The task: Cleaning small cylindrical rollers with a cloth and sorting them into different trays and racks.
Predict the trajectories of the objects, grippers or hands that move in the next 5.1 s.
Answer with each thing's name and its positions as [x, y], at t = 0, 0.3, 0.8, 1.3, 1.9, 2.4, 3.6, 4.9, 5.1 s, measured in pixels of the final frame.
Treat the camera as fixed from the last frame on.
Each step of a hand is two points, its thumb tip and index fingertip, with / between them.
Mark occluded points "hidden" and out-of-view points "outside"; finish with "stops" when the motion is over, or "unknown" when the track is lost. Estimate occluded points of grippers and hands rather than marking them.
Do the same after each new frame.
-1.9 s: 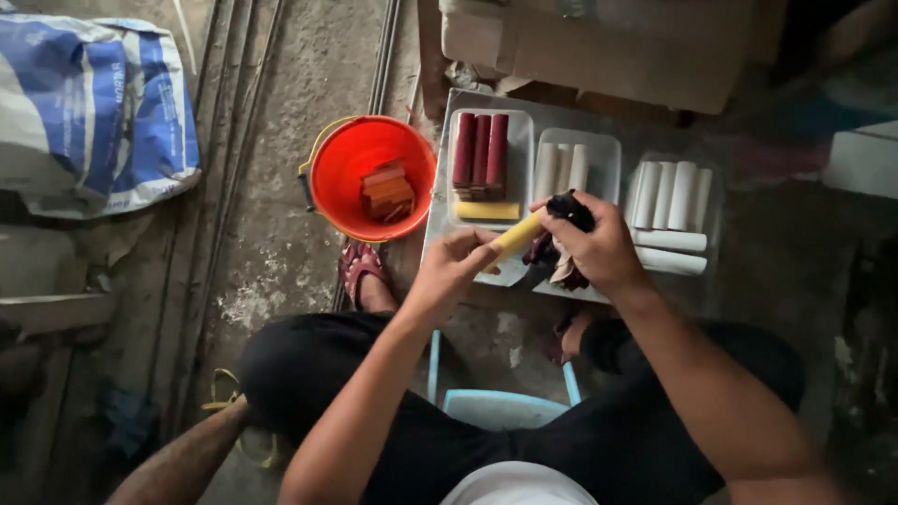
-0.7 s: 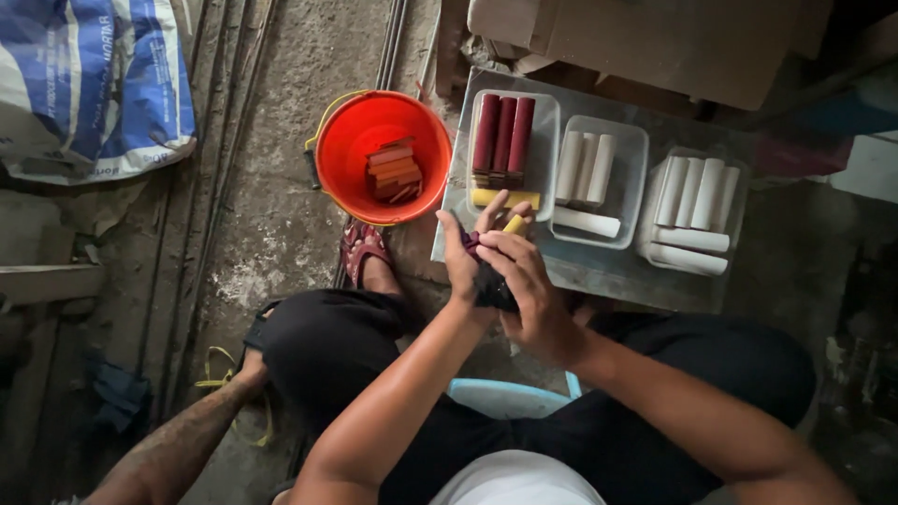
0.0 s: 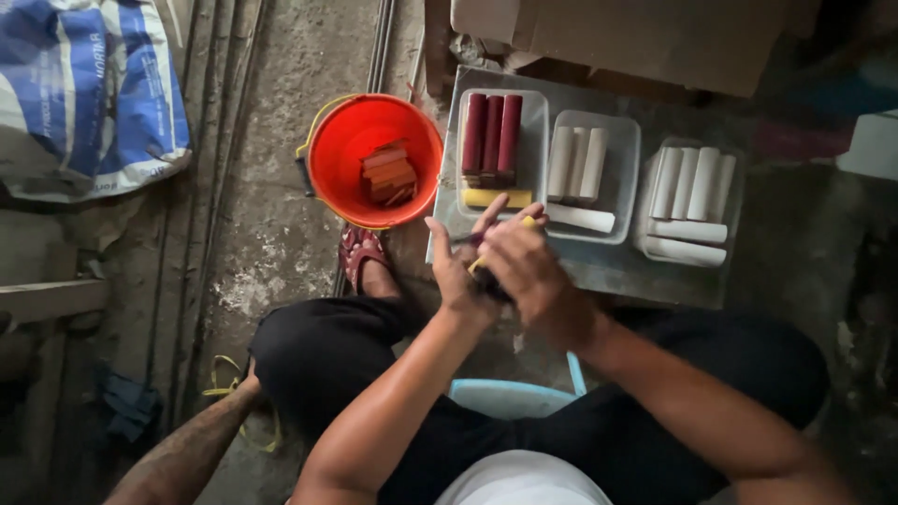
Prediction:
dark maroon cloth: [487, 272] [503, 266] [584, 221] [566, 240] [559, 225] [500, 280] [561, 211] [576, 199] [563, 243]
yellow roller: [502, 243] [495, 240] [483, 236] [520, 212] [510, 243] [489, 222] [517, 196] [502, 197] [502, 197]
left hand: [424, 222]/[505, 194] [435, 222]/[509, 200] [408, 205]/[485, 179] [517, 230]/[518, 184] [497, 213]/[538, 211] [470, 198]/[493, 177] [373, 195]/[368, 175] [292, 196]/[284, 178] [306, 169]/[295, 157]
right hand: [498, 279]/[480, 250] [491, 279]/[492, 237] [584, 207]/[586, 183] [531, 233]/[545, 216] [546, 226]/[552, 189] [511, 304]/[475, 279] [560, 215]/[550, 188] [577, 212]/[566, 177] [571, 262]/[552, 220]

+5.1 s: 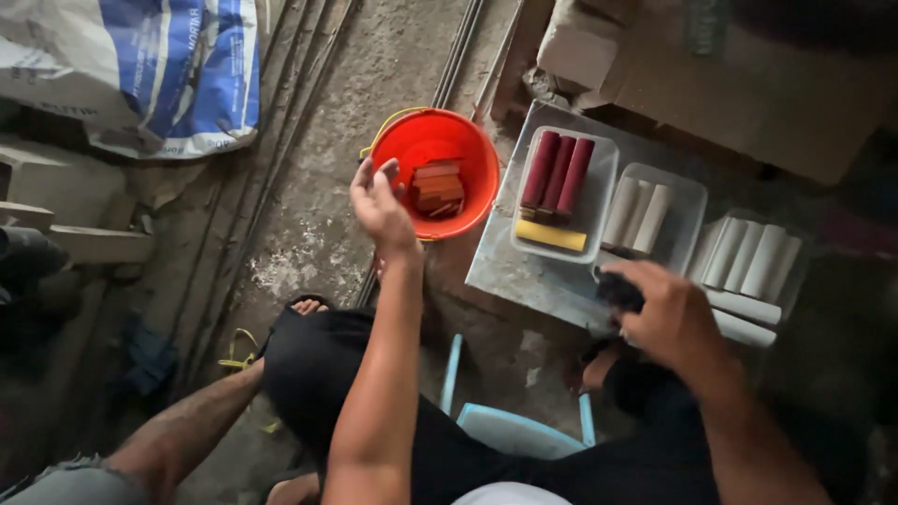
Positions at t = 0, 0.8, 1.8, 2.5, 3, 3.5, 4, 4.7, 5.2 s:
dark maroon cloth: [616, 296] [566, 371] [597, 307] [585, 303] [664, 276] [554, 292] [563, 262] [534, 314] [536, 298]
yellow roller: hidden hidden [493, 170] [556, 256] [525, 247] [520, 220] [557, 313] [537, 251] [535, 239]
left hand: [377, 176]/[368, 162] [432, 191]/[436, 194] [471, 137]/[443, 101] [540, 225]/[576, 197] [508, 218]/[536, 192] [488, 208]/[536, 186] [511, 223]/[555, 265] [479, 218]/[546, 205] [478, 222]/[548, 210]
right hand: [620, 316]/[609, 271] [549, 384]/[548, 343] [584, 320]/[592, 260] [564, 306]/[575, 273] [705, 225]/[655, 218] [549, 325]/[568, 267] [561, 287]/[575, 254] [516, 350]/[538, 295] [517, 334]/[542, 289]

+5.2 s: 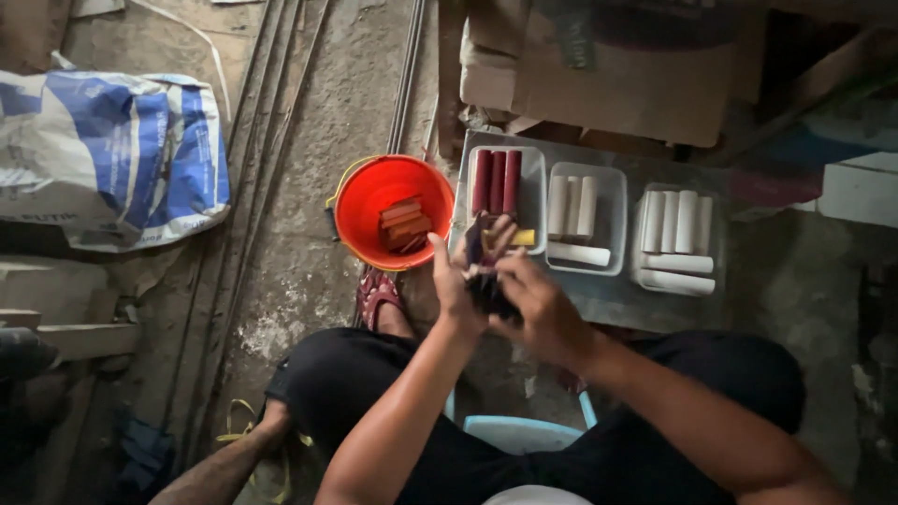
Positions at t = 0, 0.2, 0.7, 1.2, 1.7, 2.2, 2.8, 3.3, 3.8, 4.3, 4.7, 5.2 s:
dark maroon cloth: [488, 285] [492, 290] [579, 222] [517, 248] [516, 302] [556, 310] [551, 297] [568, 314] [580, 342] [586, 342] [568, 343] [548, 323]
yellow roller: [479, 238] [478, 234] [493, 267] [491, 278] [462, 247] [479, 254] [521, 234] [530, 218] [504, 237] stops
left hand: [427, 233]/[486, 212] [436, 235]/[492, 213] [480, 240]/[500, 216] [470, 233]/[501, 234] [451, 224]/[461, 211] [468, 234]/[465, 221] [529, 271]/[499, 239] [569, 327]/[562, 312] [574, 359]/[559, 338] [568, 364]/[553, 341] [564, 357]/[546, 335] [533, 292]/[543, 297]
right hand: [478, 320]/[493, 277] [480, 325]/[493, 277] [564, 222]/[573, 206] [518, 261]/[522, 236] [508, 322]/[501, 279] [534, 278]/[541, 299] [538, 260]/[536, 253] [546, 242]/[552, 229] [524, 243]/[530, 226] [529, 247]/[531, 229] [536, 221]/[530, 208] [532, 347]/[518, 283]

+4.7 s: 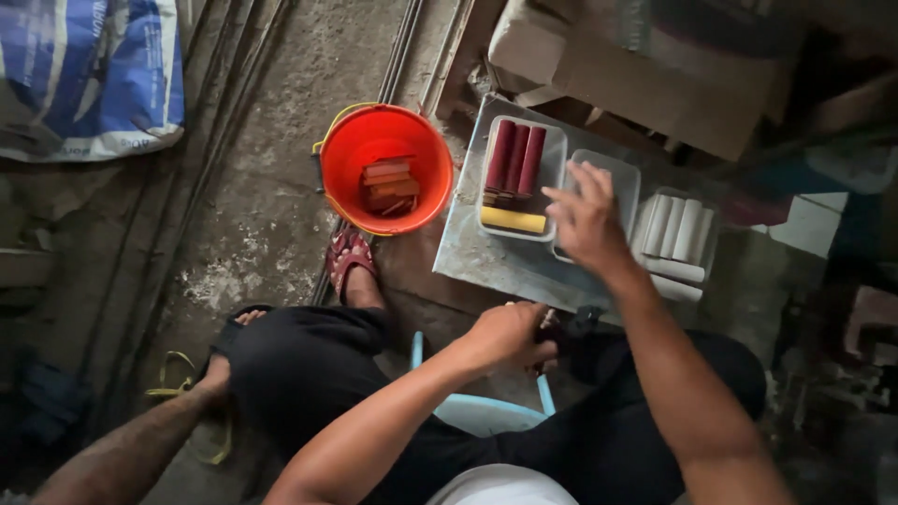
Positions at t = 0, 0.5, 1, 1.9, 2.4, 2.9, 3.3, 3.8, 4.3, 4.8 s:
dark maroon cloth: [564, 335] [551, 315] [538, 368] [516, 344] [514, 347] [513, 348] [524, 356] [540, 301] [535, 320] [546, 280]
yellow roller: hidden hidden hidden hidden hidden hidden [403, 177] [504, 236] [519, 245] [480, 230]
left hand: [560, 349]/[540, 324] [537, 280]/[542, 285] [411, 142]/[397, 163] [352, 175]/[366, 180] [364, 179]/[352, 182] [347, 181]/[346, 172] [385, 163]/[366, 161] [511, 182]/[489, 147] [478, 216]/[538, 192] [466, 202]/[485, 169]
right hand: [549, 207]/[545, 193] [538, 338]/[532, 271] [544, 384]/[521, 371] [502, 354]/[500, 360] [498, 351]/[505, 366] [503, 355]/[500, 359] [532, 371]/[509, 345] [526, 297]/[526, 261] [517, 291]/[511, 287] [556, 305]/[553, 243]

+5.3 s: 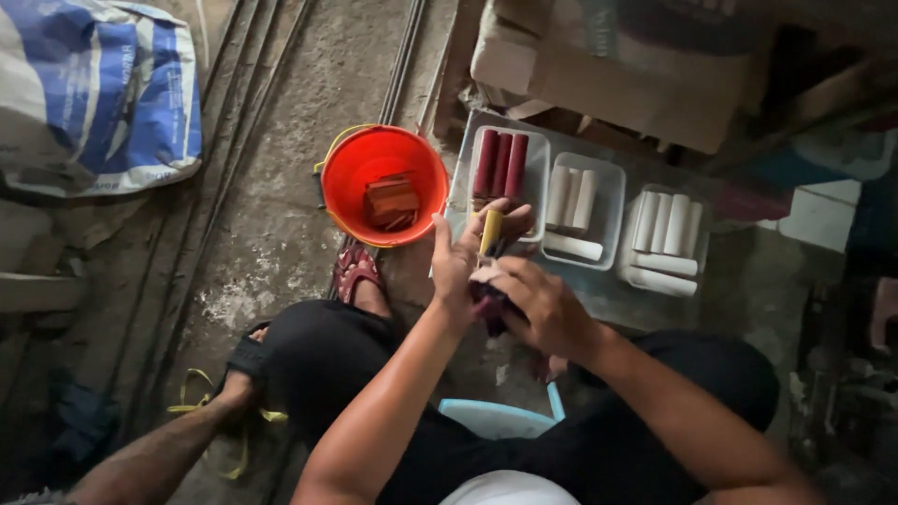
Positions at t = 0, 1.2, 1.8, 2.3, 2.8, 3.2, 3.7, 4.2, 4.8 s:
dark maroon cloth: [492, 299] [505, 285] [495, 299] [497, 303] [492, 302] [516, 268] [555, 234] [582, 284] [534, 288]
yellow roller: [490, 234] [502, 235] [487, 241] [494, 241] [497, 243] [496, 290] [499, 269] [484, 254] [493, 252]
left hand: [430, 218]/[505, 199] [465, 226]/[511, 213] [466, 218]/[502, 202] [489, 233]/[505, 211] [452, 225]/[510, 217] [465, 230]/[521, 226] [463, 226]/[521, 220] [445, 213]/[501, 198] [469, 234]/[460, 217]
right hand: [497, 305]/[491, 277] [501, 275]/[503, 249] [485, 303]/[491, 272] [487, 297]/[492, 270] [480, 294]/[488, 270] [505, 256]/[514, 235] [562, 221]/[558, 198] [555, 258]/[556, 263] [510, 291]/[511, 252]

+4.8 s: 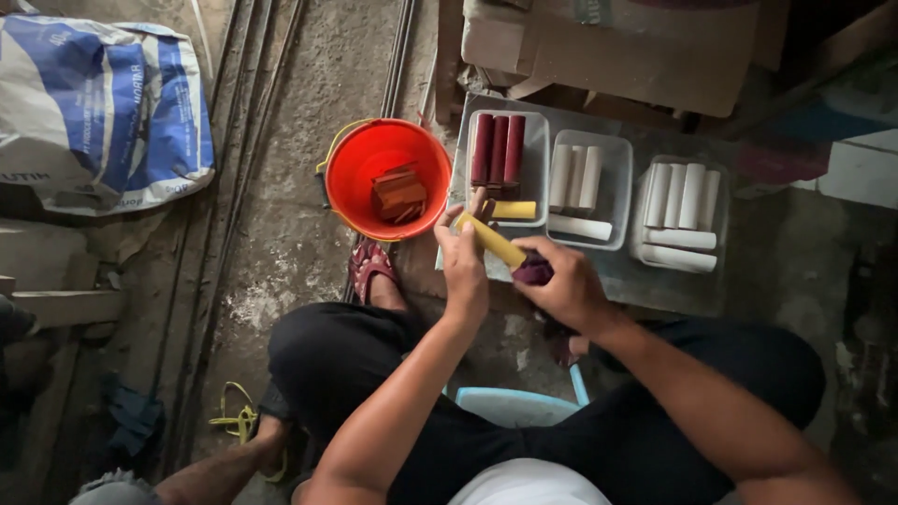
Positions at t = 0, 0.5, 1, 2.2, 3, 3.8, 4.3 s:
dark maroon cloth: [536, 275] [575, 231] [553, 223] [561, 296] [619, 302] [637, 297] [683, 289]
yellow roller: [492, 241] [523, 204] [503, 207] stops
clear tray of white rollers: [679, 215] [679, 215] [679, 215] [679, 215] [672, 215] [678, 221] [778, 181]
left hand: [467, 225]/[457, 208] [393, 204]/[380, 183] [393, 204]/[388, 182] [553, 290]/[568, 283] [641, 256]/[622, 261] [649, 254]/[634, 247] [717, 228]/[692, 233]
right hand: [512, 279]/[511, 241] [556, 224]/[552, 197] [534, 219]/[528, 203] [574, 295]/[559, 267] [689, 233]/[691, 224] [699, 242]/[701, 228] [801, 230]/[792, 206]

